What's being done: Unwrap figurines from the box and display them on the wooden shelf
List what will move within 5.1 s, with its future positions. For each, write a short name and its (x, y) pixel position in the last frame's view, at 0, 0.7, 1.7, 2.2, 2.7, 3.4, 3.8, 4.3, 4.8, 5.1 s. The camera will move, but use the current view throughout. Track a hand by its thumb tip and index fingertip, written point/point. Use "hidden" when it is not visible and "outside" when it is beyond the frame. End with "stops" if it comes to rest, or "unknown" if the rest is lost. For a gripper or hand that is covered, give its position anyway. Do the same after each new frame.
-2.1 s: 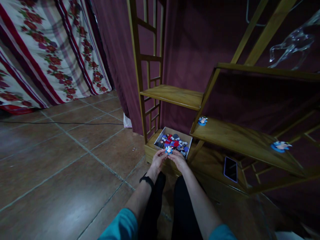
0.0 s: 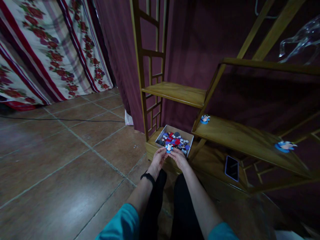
small cow figurine with blue base: (169, 149) (170, 148) (171, 149) (171, 149) (170, 149) (170, 149) (173, 153) (177, 160) (181, 157) (180, 156)
left hand: (166, 150)/(165, 148) (169, 152)/(167, 147) (167, 150)/(168, 148) (168, 151)/(168, 148) (168, 151)/(167, 147) (168, 153)/(168, 149) (171, 159)/(169, 155) (176, 165)/(174, 158) (180, 161)/(179, 156) (177, 159)/(178, 155)
right hand: (170, 152)/(170, 148) (171, 152)/(171, 147) (171, 151)/(170, 148) (171, 151)/(170, 148) (171, 150)/(170, 147) (170, 154)/(170, 148) (174, 161)/(173, 154) (179, 166)/(178, 159) (183, 162)/(183, 156) (183, 161)/(184, 155)

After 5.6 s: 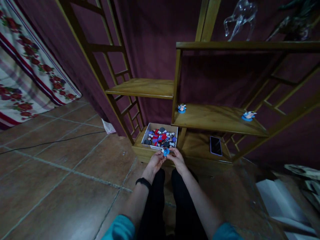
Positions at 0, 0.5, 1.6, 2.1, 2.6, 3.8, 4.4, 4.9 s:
right hand: (168, 156)/(169, 150) (171, 154)/(171, 147) (171, 154)/(169, 150) (172, 155)/(171, 149) stops

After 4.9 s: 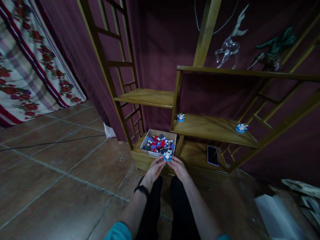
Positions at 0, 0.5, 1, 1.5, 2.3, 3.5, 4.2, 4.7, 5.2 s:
small cow figurine with blue base: (168, 156) (169, 157) (169, 157) (169, 159) (173, 160) (190, 139) (187, 129) (185, 125) (181, 124)
left hand: (166, 162)/(164, 156) (167, 163)/(165, 156) (168, 163)/(166, 157) (171, 165)/(169, 160) (176, 165)/(174, 161) (193, 146)/(192, 140) (188, 134)/(183, 129) (182, 132)/(178, 128) (175, 141)/(173, 139)
right hand: (172, 160)/(170, 156) (172, 161)/(170, 156) (173, 161)/(171, 157) (174, 163)/(171, 158) (179, 163)/(175, 158) (192, 147)/(188, 140) (188, 136)/(185, 132) (184, 131)/(183, 127) (180, 130)/(179, 124)

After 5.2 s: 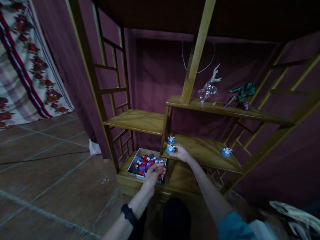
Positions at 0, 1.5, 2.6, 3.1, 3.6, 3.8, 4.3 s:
left hand: (165, 169)/(163, 165) (151, 192)/(150, 190) (147, 192)/(149, 185) stops
right hand: (170, 155)/(169, 149) (170, 155)/(169, 147) (170, 154)/(169, 147) (171, 154)/(169, 147) (171, 154)/(169, 146) (171, 153)/(170, 146) (178, 150)/(176, 145)

